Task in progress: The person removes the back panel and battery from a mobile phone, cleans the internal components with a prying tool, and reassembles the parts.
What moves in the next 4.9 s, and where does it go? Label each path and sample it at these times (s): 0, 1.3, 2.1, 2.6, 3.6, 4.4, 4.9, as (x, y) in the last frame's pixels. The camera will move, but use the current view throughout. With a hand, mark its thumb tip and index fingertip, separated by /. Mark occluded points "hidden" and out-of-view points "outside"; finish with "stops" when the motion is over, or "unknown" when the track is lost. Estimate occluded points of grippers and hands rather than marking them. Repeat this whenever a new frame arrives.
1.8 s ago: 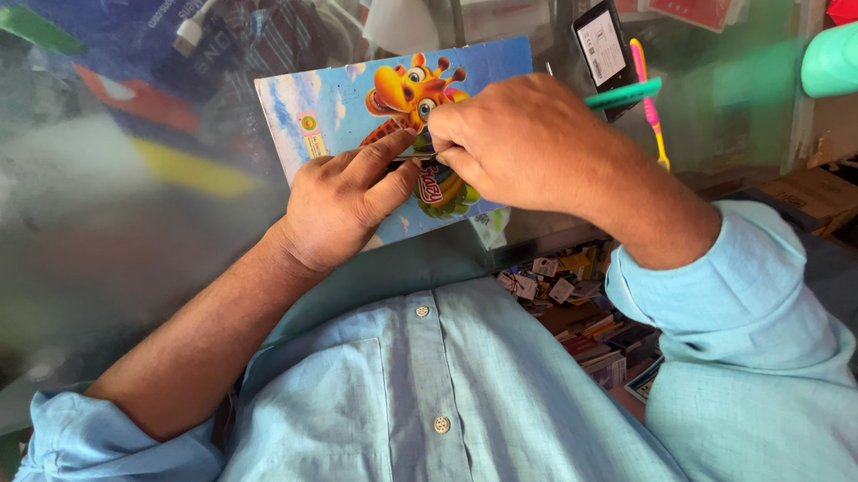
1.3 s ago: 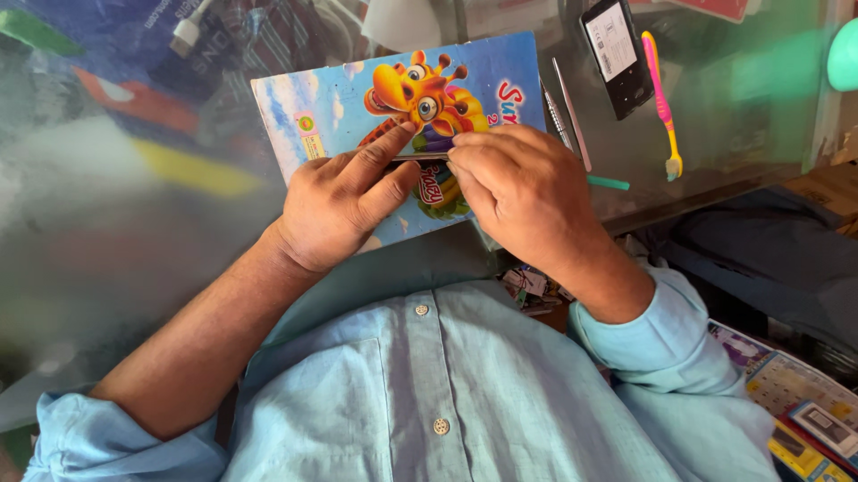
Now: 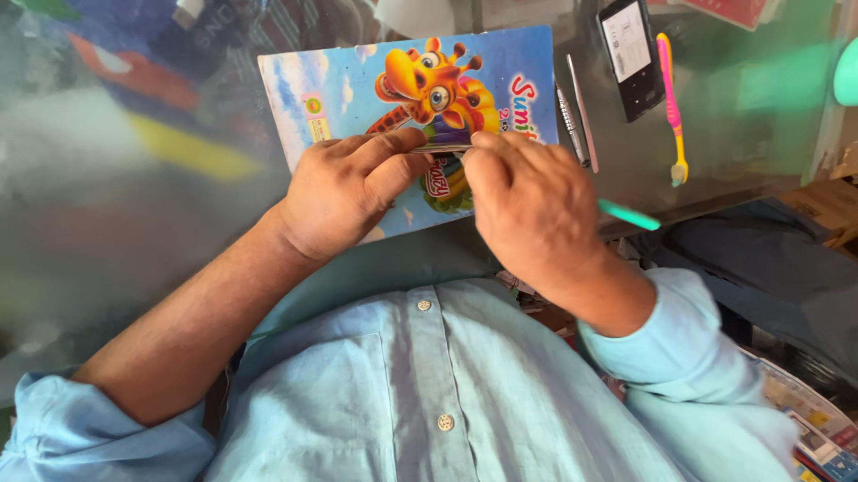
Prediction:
black smartphone: (432, 150) (431, 156) (439, 152) (433, 143) (419, 142) (422, 140) (436, 129)
teal-handled prying tool: (609, 209) (611, 217) (683, 120) (641, 207) (669, 137) (666, 85) (665, 187)
left hand: (396, 193)/(422, 159) (400, 184)/(416, 169) (391, 189)/(422, 165) (413, 154)/(405, 128) (411, 155)/(412, 125) (404, 152)/(402, 128) (403, 139)/(395, 115)
right hand: (475, 163)/(477, 160) (469, 163)/(480, 162) (495, 147)/(504, 134) (514, 158)/(524, 153) (494, 141)/(521, 136) (499, 138)/(505, 131) (542, 140)/(549, 124)

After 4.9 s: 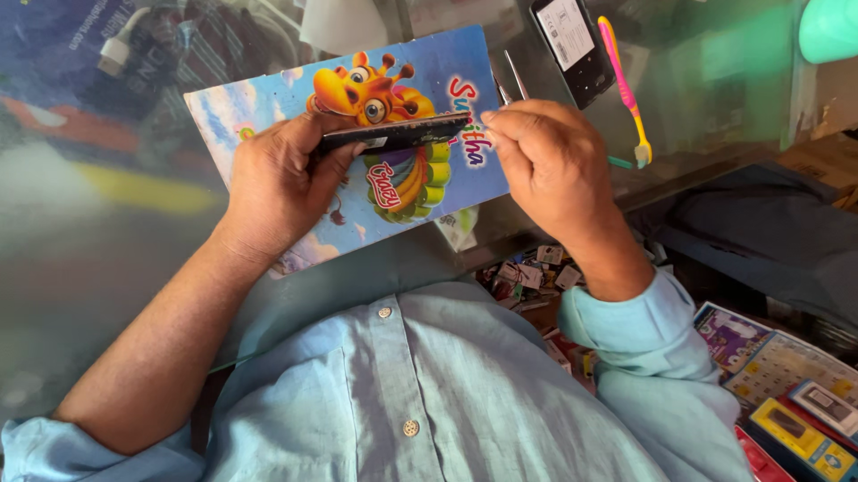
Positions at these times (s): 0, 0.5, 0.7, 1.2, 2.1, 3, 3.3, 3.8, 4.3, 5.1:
black smartphone: (389, 135) (385, 139) (382, 140) (382, 149) (384, 151) (385, 155) (383, 158) (353, 164) (359, 155) (366, 167)
teal-handled prying tool: (615, 162) (592, 155) (599, 160) (643, 97) (602, 116) (629, 130) (587, 148) (506, 182) (483, 205) (505, 75)
left hand: (357, 149)/(347, 127) (351, 154)/(348, 131) (353, 158)/(355, 135) (354, 166)/(355, 144) (351, 168)/(355, 148) (349, 168)/(350, 148) (355, 175)/(351, 153) (358, 175)/(353, 151) (357, 173)/(353, 149) (366, 182)/(347, 171)
right hand: (491, 132)/(493, 116) (468, 128)/(469, 122) (470, 123)/(476, 123) (471, 131)/(472, 119) (479, 139)/(477, 133) (471, 145)/(480, 140) (473, 150)/(475, 133) (376, 182)/(370, 173) (353, 168)/(346, 162) (356, 165)/(370, 156)

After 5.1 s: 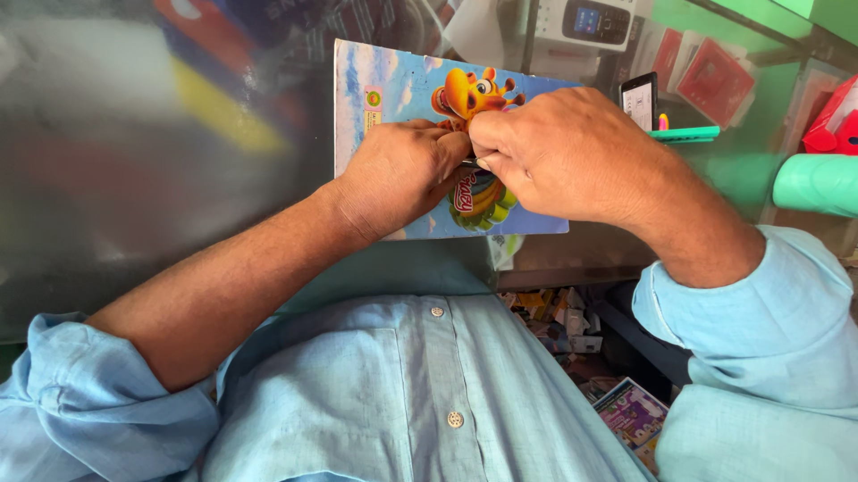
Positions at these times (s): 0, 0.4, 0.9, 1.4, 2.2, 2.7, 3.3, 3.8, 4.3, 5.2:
black smartphone: (471, 163) (470, 162) (475, 159) (488, 158) (484, 162) (473, 166) (491, 174) (456, 164) (400, 136) (404, 147)
teal-handled prying tool: (666, 135) (667, 128) (647, 152) (557, 188) (691, 202) (651, 218) (710, 185) (586, 205) (592, 202) (604, 197)
left hand: (462, 176)/(454, 161) (463, 178)/(461, 158) (469, 175)/(470, 155) (484, 169)/(488, 155) (484, 171)/(486, 159) (476, 174)/(484, 153) (490, 192)/(475, 166) (416, 185)/(419, 160) (380, 152)/(386, 127) (384, 159)/(400, 139)
right hand: (488, 159)/(504, 156) (490, 162)/(502, 159) (499, 166)/(505, 155) (504, 173)/(523, 152) (538, 164)/(546, 152) (542, 181)/(531, 145) (559, 177)/(560, 166) (481, 176)/(485, 159) (501, 175)/(497, 142) (478, 156)/(488, 153)

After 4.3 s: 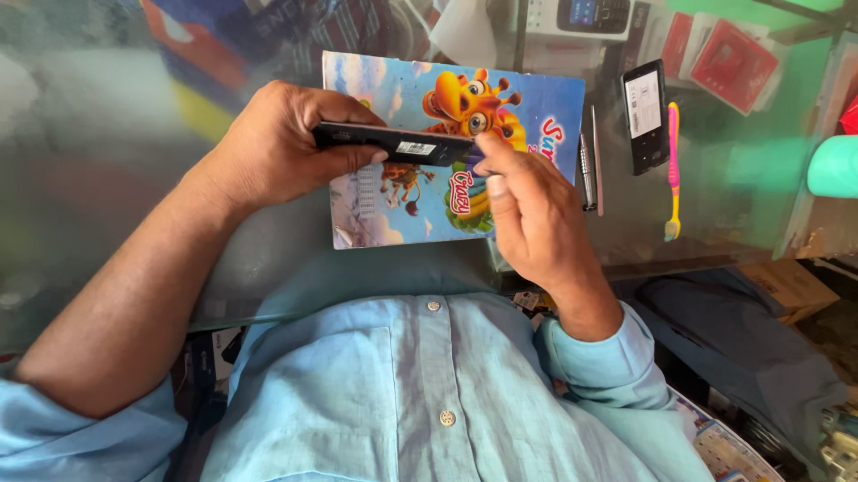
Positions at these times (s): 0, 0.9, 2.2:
black smartphone: (395, 145) (400, 156) (423, 159)
left hand: (376, 161)/(381, 137) (380, 168)/(395, 148) (400, 172)/(396, 124)
right hand: (496, 181)/(492, 148) (473, 162)/(482, 160) (460, 171)/(465, 147)

